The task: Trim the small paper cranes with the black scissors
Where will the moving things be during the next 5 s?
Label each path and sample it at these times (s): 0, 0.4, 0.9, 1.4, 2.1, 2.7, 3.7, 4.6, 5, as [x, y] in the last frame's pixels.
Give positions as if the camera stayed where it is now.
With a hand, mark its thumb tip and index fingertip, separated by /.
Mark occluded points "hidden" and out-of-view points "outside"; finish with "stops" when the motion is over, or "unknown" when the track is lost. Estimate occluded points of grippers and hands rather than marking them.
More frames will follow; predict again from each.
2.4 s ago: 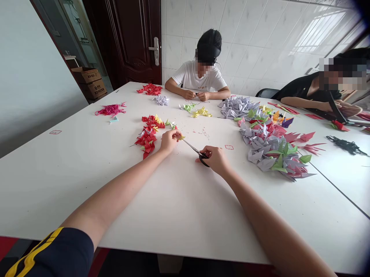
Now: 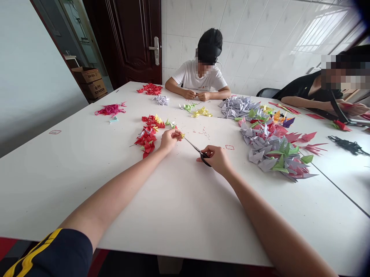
black scissors: [201, 153] [201, 153] [201, 153] [202, 153] [202, 153] [207, 147] [202, 152] stops
right hand: [196, 159]/[203, 156] [197, 159]/[203, 156] [199, 160]/[204, 156] [202, 160]/[204, 157] [205, 159]/[205, 158] [205, 152]/[209, 151] [200, 158]/[204, 155] [204, 158]/[205, 155] [206, 158]/[205, 156]

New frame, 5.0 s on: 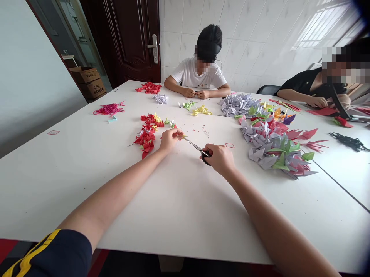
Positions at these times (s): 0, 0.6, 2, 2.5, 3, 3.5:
black scissors: [202, 152] [201, 151] [196, 153] [208, 144] [202, 150] [203, 149]
right hand: [205, 157]/[205, 154] [204, 157]/[203, 155] [194, 159]/[199, 158] [203, 149]/[211, 147] [202, 155]/[204, 153] [203, 155]/[206, 151]

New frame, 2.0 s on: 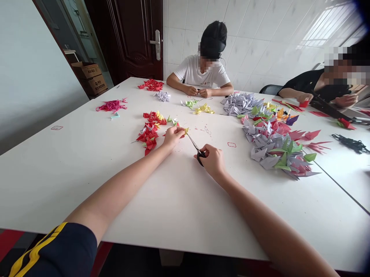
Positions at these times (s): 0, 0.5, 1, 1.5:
black scissors: [198, 151] [210, 143] [204, 149] [206, 148]
right hand: [196, 157]/[201, 156] [206, 148]/[213, 146] [205, 153]/[206, 151] [205, 153]/[208, 150]

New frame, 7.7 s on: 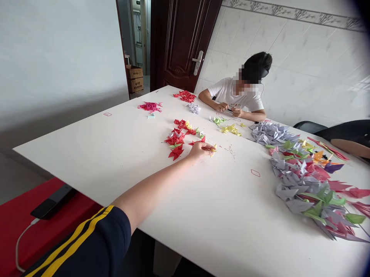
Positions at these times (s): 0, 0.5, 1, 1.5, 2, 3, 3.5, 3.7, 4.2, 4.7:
left hand: [216, 155]/[216, 150] [216, 157]/[217, 150] [216, 154]/[216, 149] [210, 151]/[214, 147] [210, 152]/[215, 149] [211, 151]/[216, 150] stops

